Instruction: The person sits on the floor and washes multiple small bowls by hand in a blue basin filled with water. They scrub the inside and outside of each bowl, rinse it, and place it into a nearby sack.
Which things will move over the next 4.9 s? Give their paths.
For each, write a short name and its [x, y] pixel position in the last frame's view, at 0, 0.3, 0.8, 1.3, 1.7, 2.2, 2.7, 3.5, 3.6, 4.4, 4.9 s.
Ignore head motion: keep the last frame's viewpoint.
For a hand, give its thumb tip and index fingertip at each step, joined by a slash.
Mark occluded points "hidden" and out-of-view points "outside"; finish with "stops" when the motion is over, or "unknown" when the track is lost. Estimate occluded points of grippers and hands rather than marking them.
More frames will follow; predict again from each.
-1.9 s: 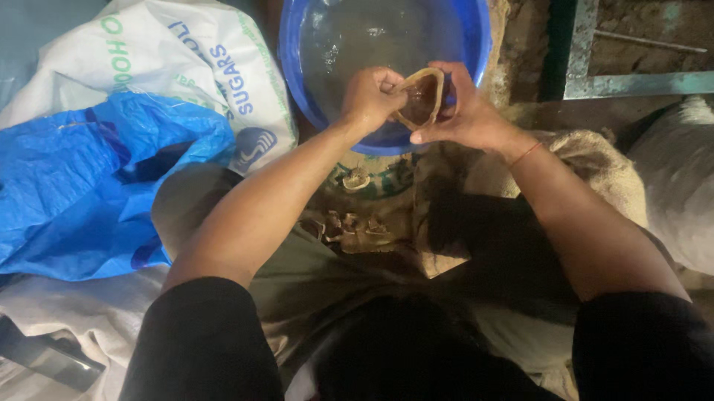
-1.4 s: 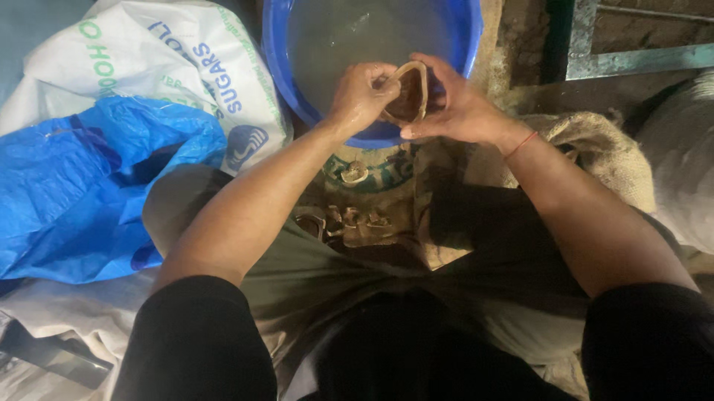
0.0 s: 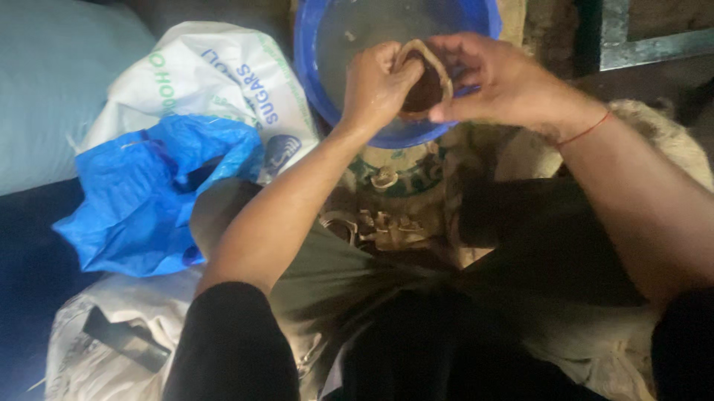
small brown bowl: [424, 80] [426, 71] [431, 70] [437, 57] [433, 60] [431, 64] [432, 65] [446, 53] [442, 54] [431, 64] [433, 59]
left hand: [414, 65]/[414, 59] [413, 56]/[416, 56] [414, 50]/[416, 62] [411, 49]/[415, 60] [414, 43]/[423, 43] [413, 37]/[421, 31] [409, 46]/[418, 22] [425, 59]/[425, 59] [423, 59]/[429, 46] [424, 46]/[425, 31] [431, 37]/[434, 27]
right hand: [438, 121]/[431, 45] [450, 96]/[435, 35] [453, 59]/[440, 49] [462, 24]/[447, 37] [462, 27]/[447, 46] [459, 37]/[446, 52] [462, 31]/[450, 53] [472, 19]/[453, 43] [472, 24]/[454, 41] [456, 40]/[443, 40] [455, 37]/[434, 41]

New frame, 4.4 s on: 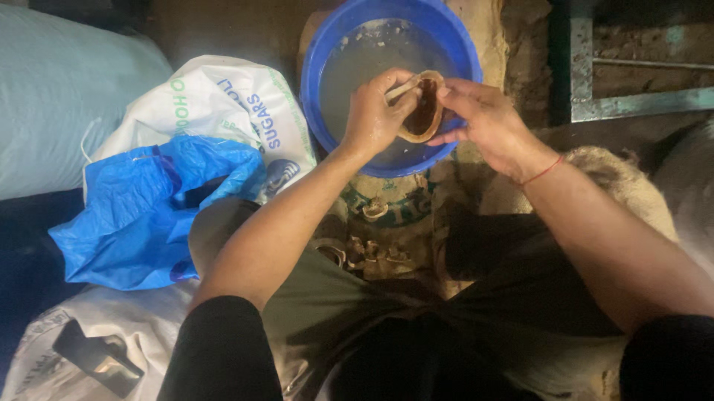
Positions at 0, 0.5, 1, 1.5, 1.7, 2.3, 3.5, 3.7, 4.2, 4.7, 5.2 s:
small brown bowl: [422, 107] [424, 103] [426, 111] [434, 112] [435, 111] [437, 108] [434, 97] [429, 100] [434, 98] [436, 87] [441, 88]
left hand: [417, 92]/[418, 79] [423, 84]/[425, 76] [431, 84]/[428, 82] [432, 91]/[436, 82] [428, 93]/[436, 82] [421, 98]/[417, 88] [415, 105]/[415, 92] [421, 111]/[418, 92] [419, 105]/[424, 89] [412, 93]/[420, 72] [417, 88]/[426, 75]
right hand: [444, 88]/[433, 88] [443, 86]/[425, 88] [446, 89]/[429, 88] [450, 91]/[435, 92] [450, 87]/[436, 90] [454, 104]/[450, 79] [447, 139]/[433, 49] [448, 141]/[433, 52] [451, 137]/[438, 48] [445, 140]/[445, 40] [438, 131]/[447, 47]

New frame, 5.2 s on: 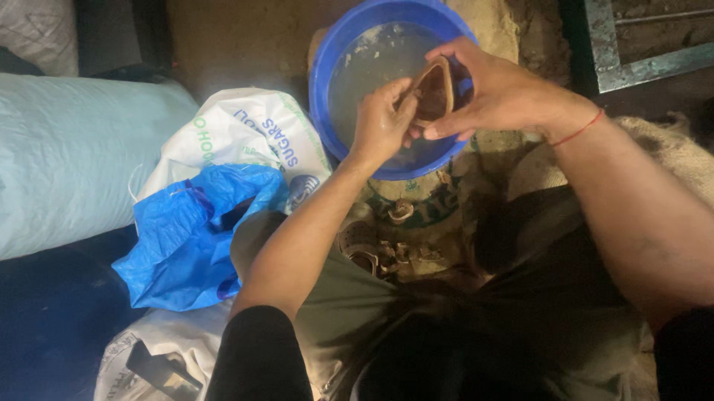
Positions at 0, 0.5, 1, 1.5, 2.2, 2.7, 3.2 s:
small brown bowl: [434, 94] [430, 104] [430, 104] [433, 94] [435, 105] [418, 96] [419, 95]
left hand: [413, 96]/[421, 83] [421, 94]/[421, 88] [418, 100]/[421, 89] [418, 103]/[417, 86] [418, 103]/[421, 103] [405, 96]/[401, 66] [409, 88]/[412, 70]
right hand: [433, 136]/[433, 55] [430, 144]/[422, 72] [426, 144]/[419, 74] [448, 129]/[422, 59] [459, 91]/[443, 68] [429, 120]/[432, 72] [429, 121]/[428, 86]

